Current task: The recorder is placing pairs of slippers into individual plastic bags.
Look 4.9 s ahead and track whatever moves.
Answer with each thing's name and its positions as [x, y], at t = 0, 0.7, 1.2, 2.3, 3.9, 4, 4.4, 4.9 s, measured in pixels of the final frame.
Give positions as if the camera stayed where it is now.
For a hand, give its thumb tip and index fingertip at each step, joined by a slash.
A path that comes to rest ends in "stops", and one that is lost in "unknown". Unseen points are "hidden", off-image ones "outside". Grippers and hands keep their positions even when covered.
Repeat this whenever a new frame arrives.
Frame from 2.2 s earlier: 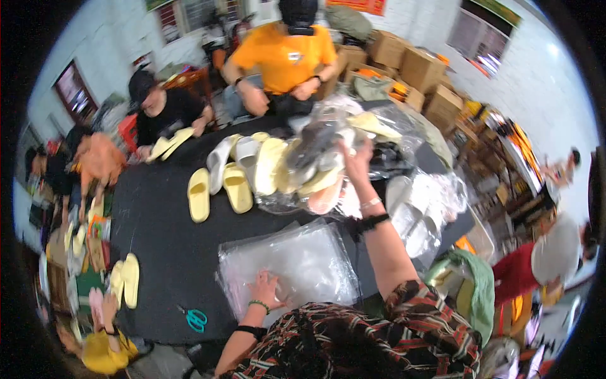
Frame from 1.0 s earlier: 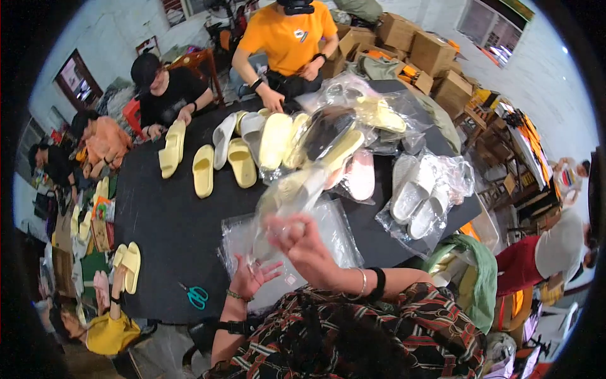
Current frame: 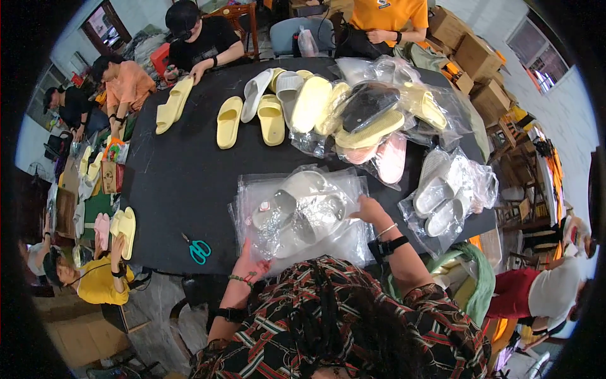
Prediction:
left hand: [246, 238]/[260, 243] [254, 242]/[246, 248] [231, 234]/[219, 225] [330, 256]/[350, 257] [260, 244]/[258, 215] [261, 249]/[263, 219] [281, 241]/[292, 219] [307, 230]/[308, 214]
right hand: [350, 215]/[359, 204] [357, 225]/[361, 210] [355, 248]/[354, 227] [333, 182]/[337, 182] [353, 234]/[346, 197] [353, 233]/[346, 197] [359, 234]/[348, 203] [354, 222]/[349, 197]

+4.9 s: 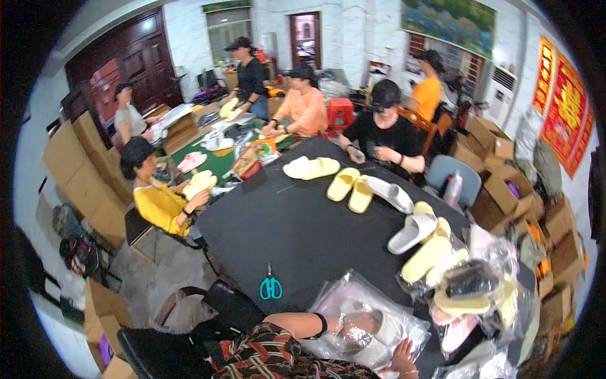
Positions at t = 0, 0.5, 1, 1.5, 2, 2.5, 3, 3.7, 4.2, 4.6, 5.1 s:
pair of light gray slippers: [369, 336] [344, 319] [284, 260] [359, 334] [327, 305] [255, 229] [249, 223] stops
bagged pair of black slippers: [468, 280] [468, 280] [468, 280] [468, 280] [468, 280] [468, 280] [468, 280] [468, 280] [471, 278] [422, 293] [356, 330]
left hand: [358, 342]/[368, 332] [337, 319]/[338, 316] [273, 268]/[272, 262] [353, 336]/[353, 334] [319, 308]/[318, 306] [249, 226]/[243, 218] [334, 333]/[343, 317] [336, 350]/[350, 336] [335, 350]/[347, 337] [338, 343]/[348, 330] [296, 303]/[290, 306]
right hand: [388, 359]/[404, 339] [378, 364]/[401, 338] [375, 374]/[400, 339] [375, 373]/[399, 338] [376, 373]/[400, 337] [376, 374]/[401, 337] [378, 372]/[399, 338] [466, 292]/[457, 299] [470, 280]/[465, 277] [430, 317]/[426, 304] [398, 335]/[403, 333]

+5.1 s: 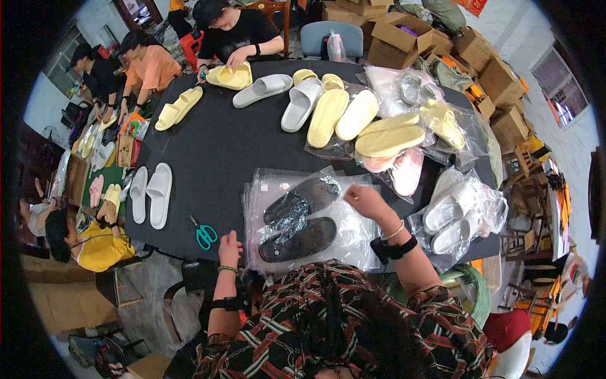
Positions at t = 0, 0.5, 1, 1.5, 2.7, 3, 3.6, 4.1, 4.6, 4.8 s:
left hand: [235, 231]/[235, 237] [267, 239]/[267, 241] [263, 227]/[268, 236] [267, 212]/[273, 214] [259, 247]/[262, 240] [258, 243]/[263, 237] [266, 241]/[271, 233] [271, 242]/[278, 229] [148, 186]/[117, 182] [106, 201]/[74, 207]
right hand: [343, 204]/[349, 199] [352, 227]/[361, 222] [356, 246]/[361, 236] [356, 245]/[361, 230] [360, 227]/[354, 183] [355, 244]/[351, 196] [358, 245]/[354, 198] [356, 221]/[357, 200] [367, 214]/[361, 195] [360, 237]/[358, 192]

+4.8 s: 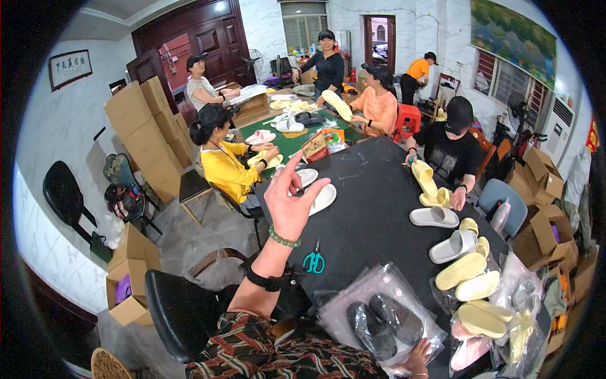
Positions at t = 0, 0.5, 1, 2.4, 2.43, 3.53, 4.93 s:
left hand: [326, 183]/[300, 153] [309, 181]/[274, 149] [280, 175]/[246, 150] [213, 203]/[190, 189] [212, 203]/[189, 189] [212, 193]/[182, 178] [217, 188]/[184, 170]

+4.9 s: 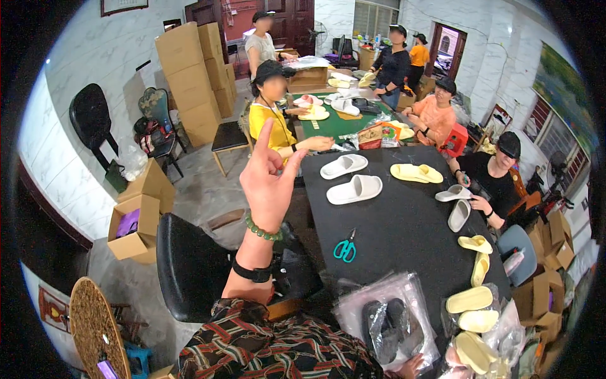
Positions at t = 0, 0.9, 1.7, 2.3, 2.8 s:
left hand: [302, 154]/[268, 122] [361, 274]/[363, 253] [255, 186]/[298, 148] [257, 190]/[294, 153] [362, 251]/[364, 234]

